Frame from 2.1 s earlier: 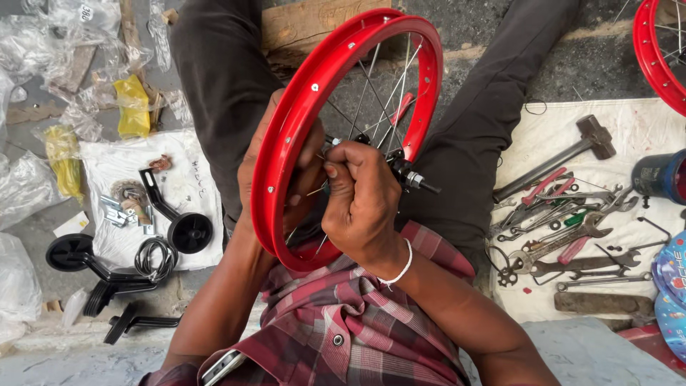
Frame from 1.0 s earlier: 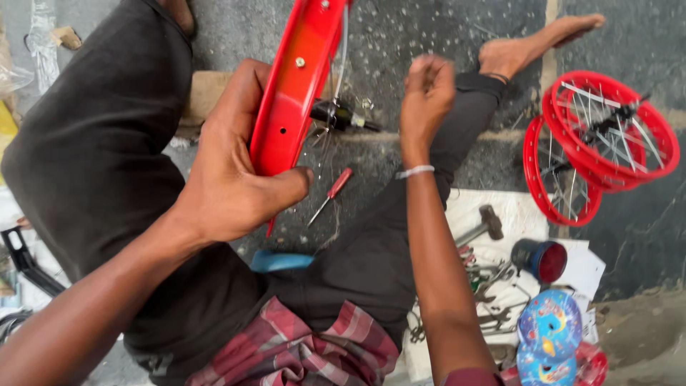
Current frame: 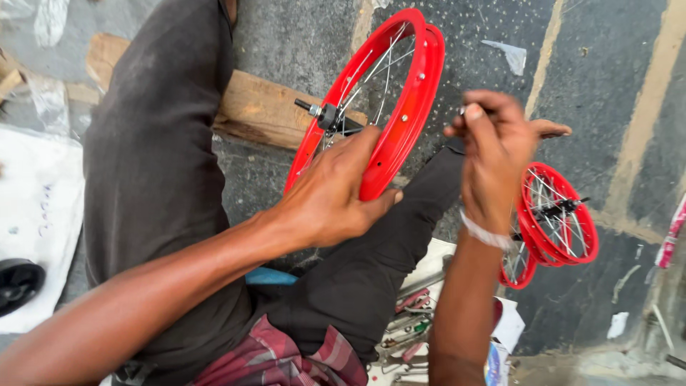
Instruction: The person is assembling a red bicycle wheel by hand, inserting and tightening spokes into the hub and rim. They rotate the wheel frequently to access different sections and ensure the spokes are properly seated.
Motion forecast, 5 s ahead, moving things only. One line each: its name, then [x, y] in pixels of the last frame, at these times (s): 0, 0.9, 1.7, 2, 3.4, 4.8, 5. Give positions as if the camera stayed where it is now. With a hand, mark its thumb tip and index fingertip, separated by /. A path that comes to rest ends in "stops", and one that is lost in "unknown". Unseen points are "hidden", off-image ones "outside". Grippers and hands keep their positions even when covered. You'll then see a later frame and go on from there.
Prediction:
red bicycle wheel: [362, 118] [375, 127] [319, 116] [324, 121] [341, 120] [344, 137] [351, 140]
left hand: [393, 197]/[375, 153] [376, 178]/[387, 150] [306, 127]/[313, 130] [314, 144]/[320, 147] [308, 112]/[310, 125] [290, 103]/[280, 110] [306, 122]/[306, 89]
right hand: [465, 117]/[469, 107] [378, 166]/[404, 131] [345, 119]/[346, 110] [342, 113]/[343, 103] [410, 91]/[417, 77] [307, 126]/[301, 130] [314, 129]/[305, 128]

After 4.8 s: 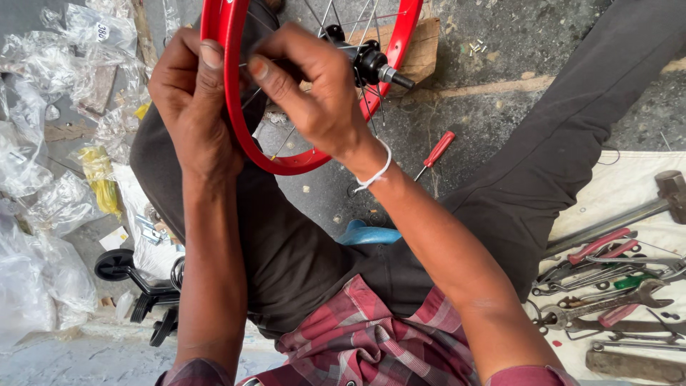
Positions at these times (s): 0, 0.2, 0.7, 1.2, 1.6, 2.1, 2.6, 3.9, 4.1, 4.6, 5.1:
red bicycle wheel: [316, 59] [314, 58] [322, 53] [321, 57] [322, 55] [323, 56] [332, 39] [339, 38] stops
left hand: [204, 46]/[227, 60] [209, 59]/[223, 20] [224, 61]/[227, 20] [226, 55]/[246, 27] [228, 51]/[241, 18] [231, 49]/[240, 15] [210, 18]/[251, 32] [223, 16]/[259, 21] [231, 25]/[259, 6] [219, 30]/[245, 21] [223, 33]/[254, 26]
right hand: [249, 65]/[256, 73] [253, 64]/[252, 69] [255, 70]/[246, 64] [264, 57]/[266, 75] [265, 78]/[260, 61] [316, 78]/[320, 45] [395, 89]/[394, 77] [361, 120]/[357, 117] [367, 120]/[362, 117] [418, 26]/[424, 16] [421, 10]/outside

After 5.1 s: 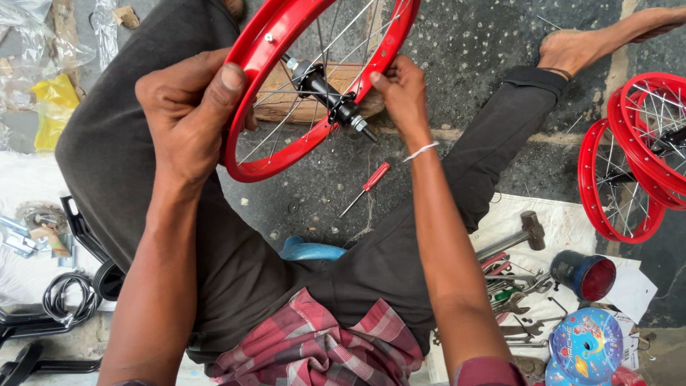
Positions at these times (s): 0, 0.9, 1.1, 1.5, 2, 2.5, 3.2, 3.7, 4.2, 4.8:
red bicycle wheel: [322, 84] [311, 90] [312, 86] [320, 74] [342, 79] [341, 81] [350, 90] [357, 91] [319, 92] [354, 77]
left hand: [234, 71]/[256, 66] [228, 63]/[245, 55] [233, 63]/[245, 50] [263, 73]/[264, 80] [325, 35]/[322, 64] [340, 31]/[342, 61] [321, 92]/[310, 116] [328, 111]/[316, 132] [325, 92]/[314, 88] [358, 117]/[347, 79]
right hand: [380, 71]/[383, 60] [262, 77]/[279, 34] [260, 87]/[287, 37] [362, 72]/[393, 23] [372, 143]/[376, 134] [311, 171]/[325, 161] [333, 170]/[324, 166] [333, 169]/[323, 164] [370, 165]/[369, 162] [361, 141]/[363, 137]

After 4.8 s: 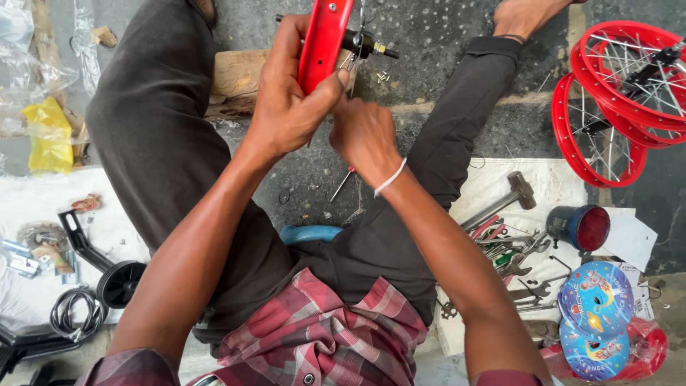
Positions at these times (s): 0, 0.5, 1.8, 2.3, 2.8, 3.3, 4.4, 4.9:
red bicycle wheel: [330, 48] [318, 53] [317, 56] [319, 55] [314, 56] [307, 55] [304, 51] [292, 34]
left hand: [339, 78]/[325, 42] [333, 71]/[321, 29] [344, 79]/[314, 24] [350, 68]/[319, 11] [336, 74]/[309, 3] [330, 82]/[314, 22] [327, 111]/[309, 46] [336, 85]/[306, 7]
right hand: [341, 117]/[343, 114] [336, 124]/[337, 122] [345, 90]/[357, 91] [367, 108]/[374, 97] [340, 104]/[346, 89] [342, 59]/[341, 48] [395, 98]/[401, 88] [385, 92]/[388, 84]

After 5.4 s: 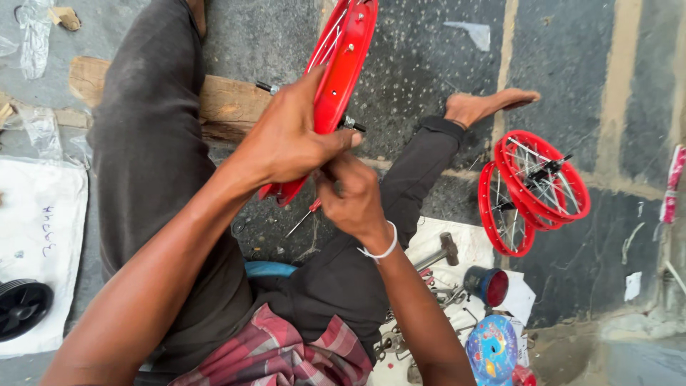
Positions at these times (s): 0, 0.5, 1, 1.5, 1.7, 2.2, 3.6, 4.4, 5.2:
red bicycle wheel: [327, 96] [318, 88] [301, 84] [304, 88] [298, 91] [303, 88] [332, 196] [338, 188] [334, 190]
left hand: [352, 140]/[335, 82] [357, 135]/[341, 84] [346, 133]/[336, 86] [338, 130]/[341, 87] [335, 129]/[340, 86] [342, 130]/[339, 89] [307, 171]/[321, 130] [296, 180]/[311, 137] [291, 163]/[307, 144]
right hand: [325, 174]/[326, 167] [371, 87]/[364, 74] [341, 88]/[337, 48] [340, 87]/[339, 76] [338, 95]/[340, 84] [343, 93]/[347, 79] [322, 194]/[319, 204] [333, 208]/[328, 205] [327, 197]/[329, 187]

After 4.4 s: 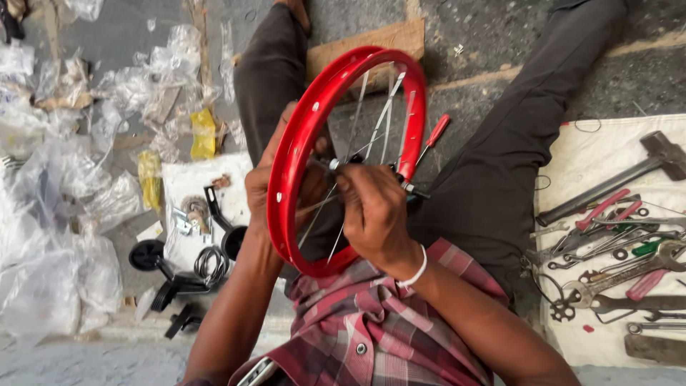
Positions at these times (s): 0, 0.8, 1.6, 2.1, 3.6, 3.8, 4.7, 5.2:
red bicycle wheel: [347, 161] [351, 164] [344, 157] [351, 158] [286, 28] [285, 33] [277, 55] [273, 45]
left hand: [286, 167]/[302, 118] [289, 151]/[310, 126] [288, 155]/[316, 122] [285, 156]/[301, 135] [336, 76]/[312, 39] [337, 76]/[312, 45] [336, 85]/[314, 51] [315, 73]/[304, 39]
right hand: [344, 184]/[341, 182] [339, 173]/[340, 163] [339, 177]/[336, 164] [348, 164]/[350, 153] outside outside [296, 53]/[293, 36] [291, 46]/[300, 31]

